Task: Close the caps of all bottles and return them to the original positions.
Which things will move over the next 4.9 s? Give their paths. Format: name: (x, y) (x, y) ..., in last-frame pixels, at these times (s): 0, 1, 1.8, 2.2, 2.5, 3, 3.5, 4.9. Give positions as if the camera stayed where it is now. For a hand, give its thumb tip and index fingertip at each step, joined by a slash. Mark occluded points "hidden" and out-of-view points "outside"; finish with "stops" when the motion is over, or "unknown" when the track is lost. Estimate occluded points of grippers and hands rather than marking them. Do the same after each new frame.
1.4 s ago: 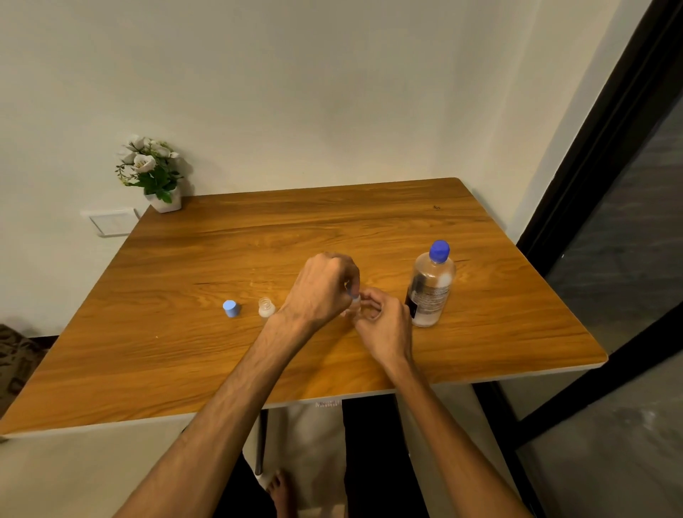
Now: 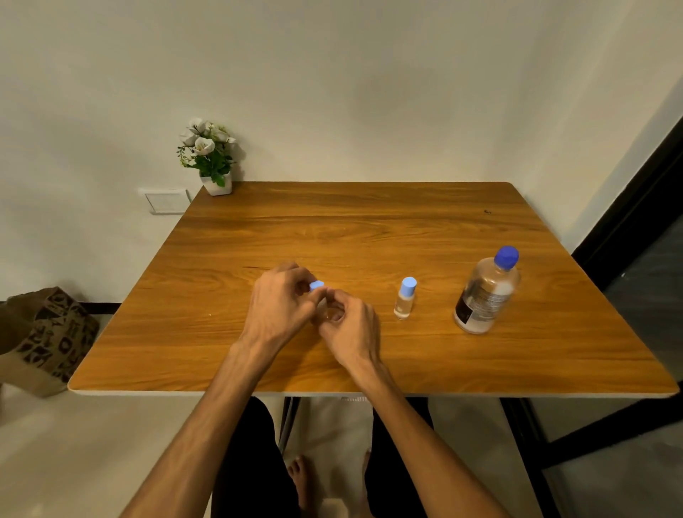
large clear bottle with dark blue cap: (488, 293) (488, 293) (488, 293) (469, 245) (323, 154) (258, 159) stops
small clear bottle: (404, 302) (404, 302) (404, 302) (404, 302) (404, 302) (404, 302) (404, 302) (305, 174)
small clear bottle: (321, 308) (322, 308) (321, 308) (321, 308) (321, 308) (321, 308) (321, 308) (291, 177)
small light blue cap: (317, 286) (318, 289) (319, 291) (319, 291) (319, 291) (319, 291) (319, 291) (290, 165)
left hand: (322, 291)/(315, 286) (321, 297)/(324, 285) (467, 291)/(449, 252) (473, 243)/(454, 211) (337, 152)/(310, 137) (267, 163)/(249, 161) (305, 248)/(300, 238) (297, 184)/(291, 180)
right hand: (313, 310)/(318, 297) (314, 310)/(318, 304) (476, 312)/(503, 298) (435, 259)/(461, 236) (309, 173)/(327, 158) (257, 171)/(269, 163) (342, 214)/(345, 207) (299, 185)/(304, 179)

